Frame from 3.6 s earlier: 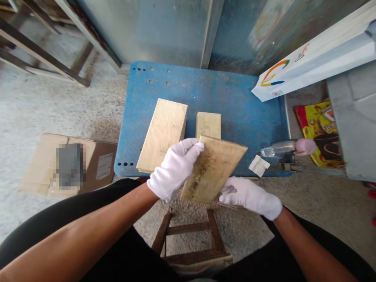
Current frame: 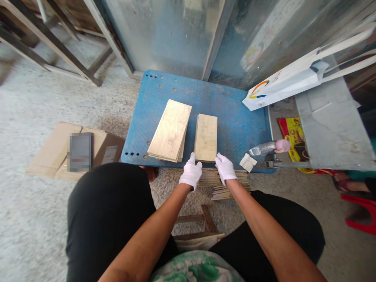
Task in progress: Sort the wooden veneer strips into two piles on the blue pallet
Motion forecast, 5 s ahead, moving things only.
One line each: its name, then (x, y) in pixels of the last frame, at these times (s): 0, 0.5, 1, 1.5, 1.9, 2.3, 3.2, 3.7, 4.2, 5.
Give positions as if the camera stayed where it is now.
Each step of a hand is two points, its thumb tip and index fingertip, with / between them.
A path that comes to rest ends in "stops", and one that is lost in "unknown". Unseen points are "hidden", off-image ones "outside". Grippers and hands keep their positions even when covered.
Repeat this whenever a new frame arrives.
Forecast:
pale wooden veneer strip: (206, 137) (207, 137) (207, 136) (206, 141) (226, 172) (216, 183) (227, 222) (203, 201) (202, 193) (204, 186)
left hand: (201, 162)/(193, 152) (209, 168)/(201, 158) (207, 164)/(200, 156) (198, 153)/(200, 161) unknown

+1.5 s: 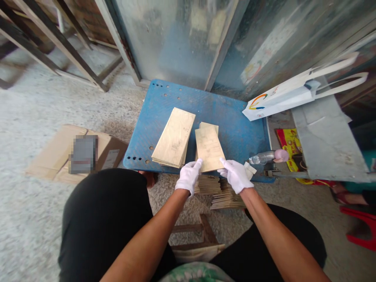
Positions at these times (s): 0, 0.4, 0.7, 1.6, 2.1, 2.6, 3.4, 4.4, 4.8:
pale wooden veneer strip: (209, 148) (229, 181) (220, 195) (231, 240) (204, 212) (203, 203) (206, 195) hidden hidden
pale wooden veneer strip: (211, 128) (211, 128) (211, 128) (211, 128) (211, 128) (211, 128) (211, 128) (211, 128) (212, 142)
right hand: (220, 159)/(223, 163) (245, 207)/(242, 213) (233, 228)/(233, 225) (239, 246)/(232, 233) (210, 212)/(211, 208) (208, 204)/(209, 201) (211, 196)/(212, 198) (211, 163)/(211, 164) (219, 155)/(218, 160)

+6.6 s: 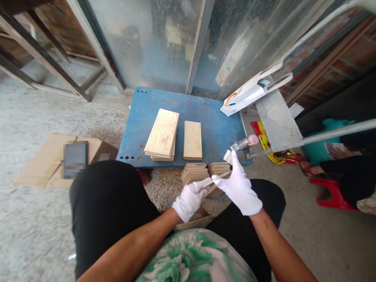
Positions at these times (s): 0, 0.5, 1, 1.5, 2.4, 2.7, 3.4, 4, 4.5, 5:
pale wooden veneer strip: (214, 181) (202, 191) (191, 187) (194, 180) (194, 178) hidden hidden hidden hidden hidden
pale wooden veneer strip: (193, 139) (193, 139) (193, 139) (193, 139) (193, 139) (193, 139) (193, 139) (194, 138) (191, 138) (211, 145)
left hand: (209, 189)/(213, 180) (200, 199)/(204, 192) unknown
right hand: (213, 176)/(235, 152) (206, 183)/(220, 169) (192, 179)/(207, 167) (192, 178)/(208, 167) (200, 169)/(212, 167) (205, 161)/(206, 159) (200, 154)/(198, 156) (202, 142)/(202, 149) (198, 140)/(200, 147) (224, 155)/(222, 163)

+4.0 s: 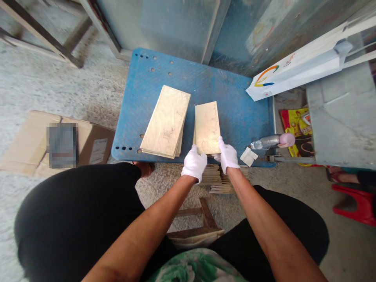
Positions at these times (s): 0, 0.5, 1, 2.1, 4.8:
pale wooden veneer strip: (207, 128) (203, 129) (232, 149) (227, 205) hidden
left hand: (203, 155)/(198, 146) (201, 150)/(201, 147) (225, 158)/(227, 159) (221, 231)/(228, 217) (207, 169)/(202, 162)
right hand: (218, 139)/(216, 147) (214, 137)/(215, 146) (259, 178)/(250, 184) (227, 219)/(263, 185) unknown

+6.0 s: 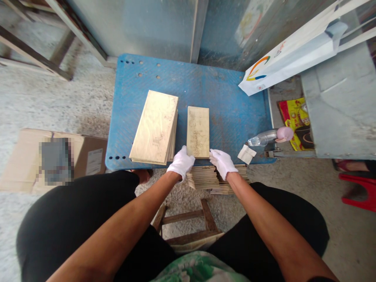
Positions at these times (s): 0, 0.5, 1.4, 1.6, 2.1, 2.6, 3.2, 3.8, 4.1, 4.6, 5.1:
speckled wooden veneer strip: (199, 132) (200, 131) (210, 121) (218, 120) (209, 188) (216, 198) (220, 225) (209, 216) (198, 202) (200, 185) (202, 183)
right hand: (211, 150)/(209, 151) (212, 147)/(212, 149) (224, 139)/(223, 142) (236, 145)/(233, 147) (235, 227)/(234, 224) (240, 238)/(275, 188) (215, 251)/(264, 202) (216, 225)/(242, 201) (205, 200)/(229, 183) (198, 189)/(220, 177) (198, 185)/(221, 176)

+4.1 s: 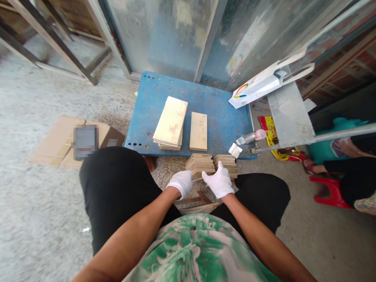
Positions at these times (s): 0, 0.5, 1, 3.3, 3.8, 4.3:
speckled wooden veneer strip: (199, 179) (199, 170) (201, 168) hidden hidden hidden
pale wooden veneer strip: (199, 131) (199, 131) (199, 131) (195, 128) (196, 128) (200, 142)
left hand: (192, 181)/(192, 179) (195, 188)/(194, 185) (195, 192)/(192, 190) unknown
right hand: (205, 173)/(222, 162) (199, 169)/(215, 162) (199, 167)/(216, 162) (185, 141)/(207, 132) (189, 138)/(209, 130) (200, 150)/(215, 142)

